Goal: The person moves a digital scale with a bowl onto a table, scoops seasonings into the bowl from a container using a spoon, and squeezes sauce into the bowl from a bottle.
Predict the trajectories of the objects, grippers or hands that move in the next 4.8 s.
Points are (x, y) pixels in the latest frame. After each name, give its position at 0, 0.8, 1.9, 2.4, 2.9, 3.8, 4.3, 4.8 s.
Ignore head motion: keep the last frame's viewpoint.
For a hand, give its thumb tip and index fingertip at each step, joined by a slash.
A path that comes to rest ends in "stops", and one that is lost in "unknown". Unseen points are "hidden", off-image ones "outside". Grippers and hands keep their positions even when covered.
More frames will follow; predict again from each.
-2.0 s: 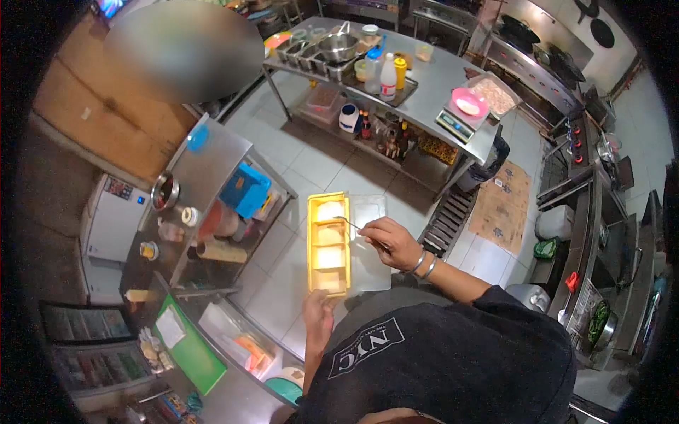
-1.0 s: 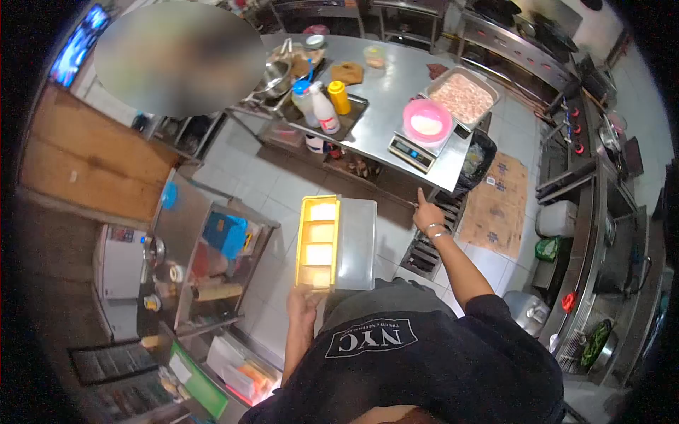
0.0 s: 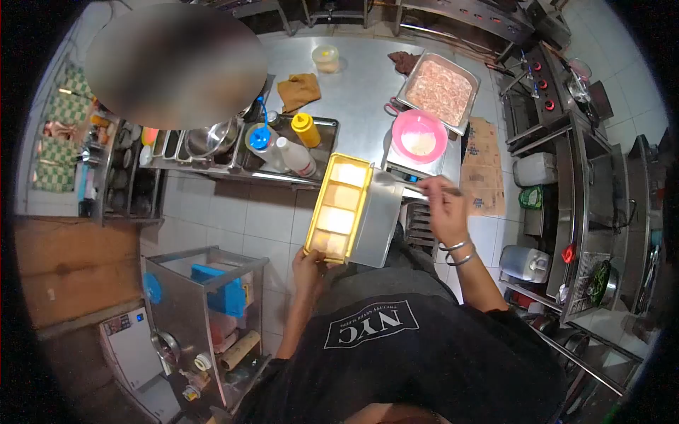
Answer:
yellow seasoning container with clear lid: (339, 208) (373, 189) (352, 191) (356, 201) (365, 193) (335, 210) (324, 215) (324, 216)
metal spoon: (412, 185) (405, 172) (443, 133) (380, 187) (400, 172) (448, 142) (463, 134) (461, 133)
left hand: (321, 253)/(321, 246) (354, 236)/(353, 228) (341, 240)/(340, 231) (343, 250)/(341, 243) (351, 241)/(350, 232) (330, 257)/(327, 249) (320, 263)/(318, 255) (321, 264)/(319, 255)
right hand: (430, 184)/(425, 186) (423, 163)/(412, 171) (454, 146)/(450, 144) (387, 184)/(383, 193) (417, 164)/(404, 172) (460, 144)/(454, 145) (470, 141)/(466, 139) (469, 142)/(465, 139)

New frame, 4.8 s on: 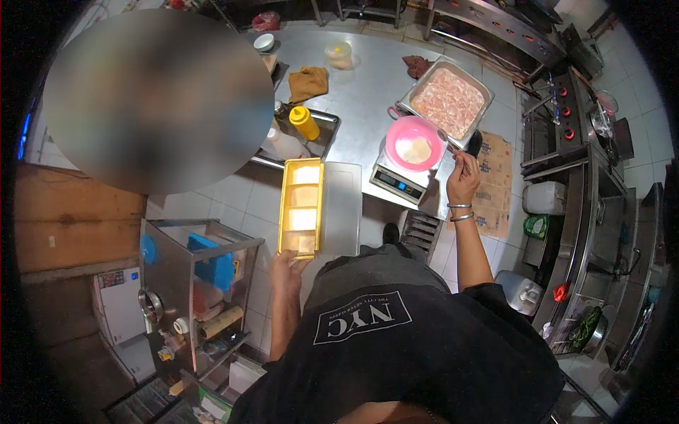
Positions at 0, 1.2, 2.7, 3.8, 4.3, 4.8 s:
yellow seasoning container with clear lid: (302, 208) (286, 226) (343, 166) (343, 136) hidden hidden
metal spoon: (452, 146) (361, 184) (407, 195) hidden hidden hidden
left hand: (292, 253)/(293, 244) (293, 274)/(292, 266) (330, 206)/(329, 196) (303, 308)/(302, 307) (292, 331)/(293, 332) (276, 345)/(281, 345)
right hand: (459, 157)/(456, 154) (357, 183)/(357, 191) (413, 192)/(406, 191) (362, 250)/(364, 238) (287, 250)/(291, 248) (259, 232)/(263, 225)

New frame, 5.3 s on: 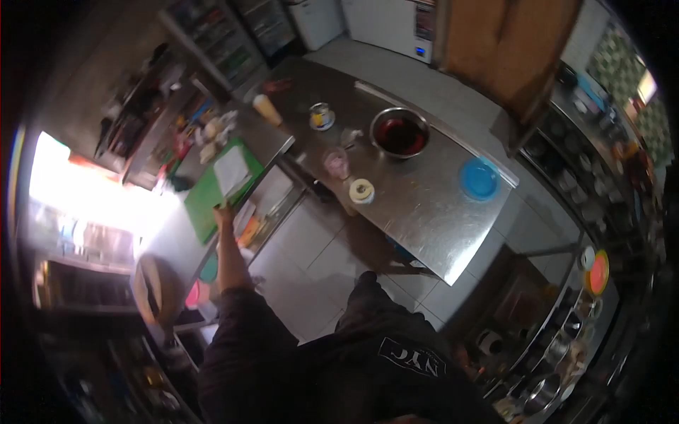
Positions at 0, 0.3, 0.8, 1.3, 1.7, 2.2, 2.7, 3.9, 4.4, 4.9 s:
flat white packet: (231, 170) (234, 167) (246, 162) (424, 175) (582, 227) (596, 136) (594, 98) hidden hidden hidden
left hand: (230, 203)/(220, 203) (232, 175)/(228, 180) (256, 163)/(254, 169) (452, 200)/(447, 196) (557, 231)/(554, 221) (573, 136)/(575, 144) (590, 97)/(589, 98) (658, 199)/(657, 202) (654, 226)/(653, 227) (652, 265)/(648, 265)
right hand: (447, 346)/(449, 349) (442, 346)/(445, 348) (444, 350)/(449, 351) (535, 296)/(535, 286) (586, 246)/(580, 237) (606, 151)/(608, 140) (612, 179)/(612, 183) unknown

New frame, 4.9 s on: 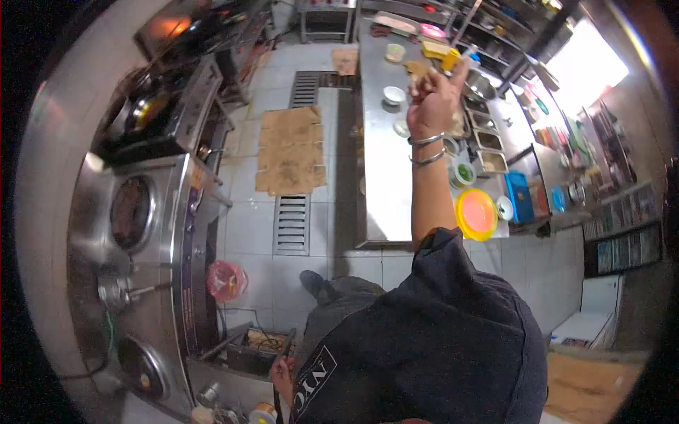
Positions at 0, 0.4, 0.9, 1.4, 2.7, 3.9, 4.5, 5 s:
red squeeze bottle: outside outside outside outside (142, 371) (559, 279) (567, 216) (543, 152)
left hand: (277, 364)/(282, 359) (294, 352)/(295, 352) (272, 404)/(270, 401) outside (149, 376)/(139, 378) (554, 251)/(545, 248) (573, 212)/(566, 214) (551, 150)/(547, 151)
right hand: (431, 76)/(465, 64) (413, 222)/(416, 190) (338, 321)/(327, 312) (310, 264)/(301, 258) (378, 296)/(380, 283) (570, 278)/(562, 274) (577, 212)/(570, 211) (551, 144)/(545, 146)

